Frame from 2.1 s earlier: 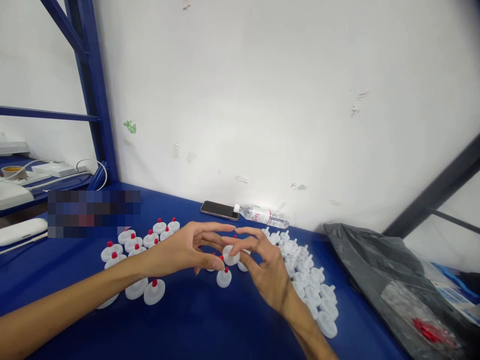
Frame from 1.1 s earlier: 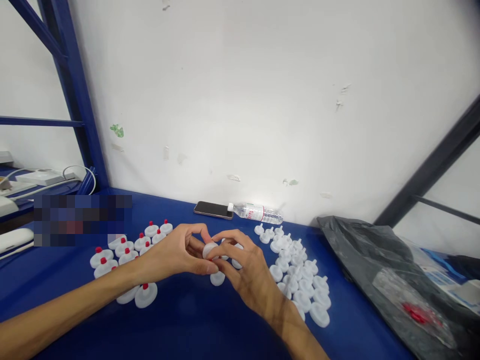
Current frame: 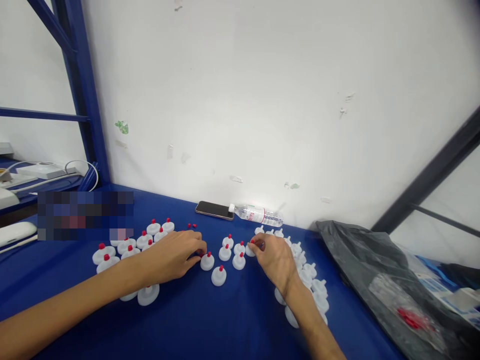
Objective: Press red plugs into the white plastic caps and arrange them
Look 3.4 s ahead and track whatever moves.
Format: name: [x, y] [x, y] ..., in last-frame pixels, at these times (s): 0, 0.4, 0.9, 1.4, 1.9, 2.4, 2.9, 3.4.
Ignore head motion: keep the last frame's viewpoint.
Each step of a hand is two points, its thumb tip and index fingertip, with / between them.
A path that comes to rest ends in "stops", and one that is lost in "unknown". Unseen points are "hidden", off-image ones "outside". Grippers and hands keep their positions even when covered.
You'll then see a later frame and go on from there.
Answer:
white plastic cap: hidden hidden [264, 242] [250, 235] [226, 253] [226, 249] [218, 261] [216, 261]
left hand: [198, 255]/[202, 259] [202, 251]/[203, 257] [209, 247]/[208, 249] [212, 244]/[218, 242] [213, 253]/[222, 256] [219, 249]/[228, 251] [223, 267]/[235, 255] [223, 272]/[227, 267]
right hand: [253, 239]/[251, 243] [262, 234]/[260, 228] [269, 239]/[261, 236] [255, 230]/[248, 219] [219, 263]/[220, 248] [221, 258]/[222, 236] [211, 271]/[214, 243] [210, 271]/[211, 258]

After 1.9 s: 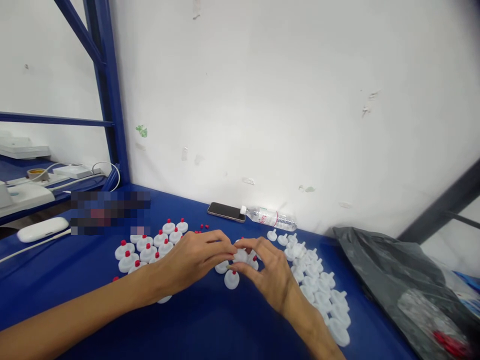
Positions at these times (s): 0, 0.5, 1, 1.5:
white plastic cap: [240, 256] [240, 252] [233, 263] [231, 264]
left hand: [227, 255]/[236, 259] [234, 251]/[242, 254] [239, 270]/[250, 259] [238, 276]/[241, 270]
right hand: [232, 266]/[234, 250] [235, 261]/[237, 238] [226, 273]/[229, 245] [225, 274]/[226, 260]

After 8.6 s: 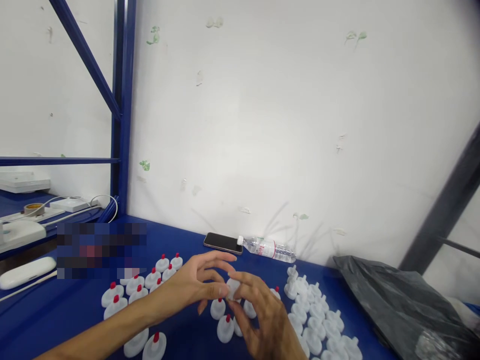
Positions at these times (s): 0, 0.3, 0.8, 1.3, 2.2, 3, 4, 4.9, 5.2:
white plastic cap: [233, 289] [225, 297] [233, 290] [234, 305] [234, 295] stops
small red plug: [231, 280] [234, 280] [239, 279] [233, 297] hidden [238, 286] stops
white plastic cap: hidden hidden hidden hidden [290, 292] [287, 293] [236, 289] [233, 292] [225, 300]
left hand: [232, 289]/[236, 261] [231, 307]/[243, 286] [226, 282]/[233, 284] [192, 275]/[207, 279] [193, 280]/[199, 283] [191, 281]/[200, 286] [223, 288]/[230, 292] [230, 300]/[238, 285] [231, 328]/[241, 300]
right hand: [237, 300]/[230, 297] [227, 310]/[221, 300] [241, 285]/[237, 287] [237, 295]/[230, 298] [233, 295]/[229, 300] [294, 286]/[283, 285] [238, 291]/[231, 287] [239, 295]/[230, 288] [232, 307]/[221, 305]

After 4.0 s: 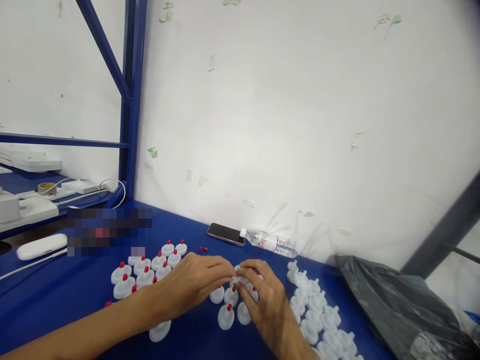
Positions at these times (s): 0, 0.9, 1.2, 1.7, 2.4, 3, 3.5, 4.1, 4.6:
white plastic cap: [239, 277] [236, 279] [229, 286] [225, 288] [255, 263] [252, 267] stops
small red plug: [232, 277] hidden hidden hidden [259, 255] [255, 260] [255, 260] [255, 260] hidden
white plastic cap: hidden hidden hidden hidden hidden hidden [294, 267] [284, 250] [263, 257]
left hand: [227, 275]/[233, 279] [233, 287]/[242, 273] [234, 312]/[244, 287] [238, 310]/[234, 309] [203, 255]/[203, 263] unknown
right hand: [240, 279]/[234, 275] [242, 282]/[234, 275] [236, 293]/[225, 290] [233, 294]/[220, 287] [253, 249]/[255, 257] [283, 253]/[282, 256] [296, 265]/[299, 270] [290, 245]/[292, 250] [253, 251]/[257, 246]

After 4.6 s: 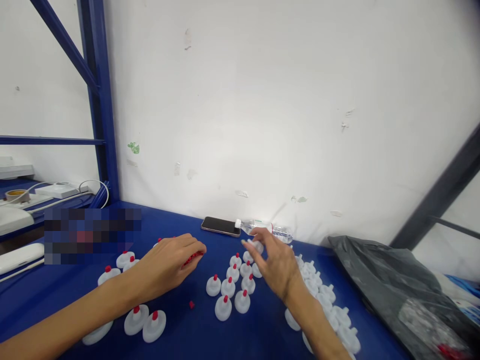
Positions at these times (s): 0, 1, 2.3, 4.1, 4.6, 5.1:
white plastic cap: [257, 247] [231, 274] [210, 272] [221, 272] stops
white plastic cap: hidden [288, 264] [288, 264] [290, 263] [289, 253] [234, 261]
small red plug: [191, 305] [191, 305] [191, 305] hidden hidden [215, 263]
left hand: [197, 254]/[204, 256] [209, 272]/[225, 270] [216, 290]/[227, 269] [194, 281]/[195, 294] [189, 272]/[207, 283] [195, 263]/[214, 264]
right hand: [246, 242]/[250, 237] [208, 283]/[222, 258] [208, 280]/[207, 274] [292, 244]/[291, 250] [286, 253]/[283, 251] [229, 270]/[235, 256]

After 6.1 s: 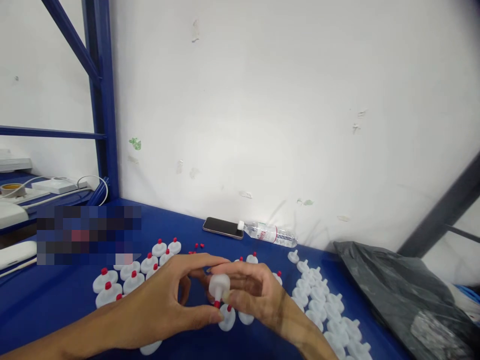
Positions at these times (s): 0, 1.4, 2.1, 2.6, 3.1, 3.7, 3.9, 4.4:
white plastic cap: [220, 286] [268, 245] [264, 264] [264, 264] [264, 264] hidden hidden hidden
small red plug: [217, 304] [271, 238] [267, 257] stops
white plastic cap: hidden hidden hidden [302, 267] [289, 242] [229, 276] [226, 281] [219, 281]
small red plug: hidden hidden hidden hidden hidden [218, 273] [218, 282] [216, 299]
left hand: [220, 316]/[230, 263] [197, 258]/[201, 265] unknown
right hand: [224, 303]/[211, 275] [266, 239]/[265, 241] [275, 246]/[275, 253] [306, 262]/[304, 265] [288, 239]/[286, 239] [219, 287]/[224, 266] [215, 291]/[221, 269] [226, 286]/[218, 285]

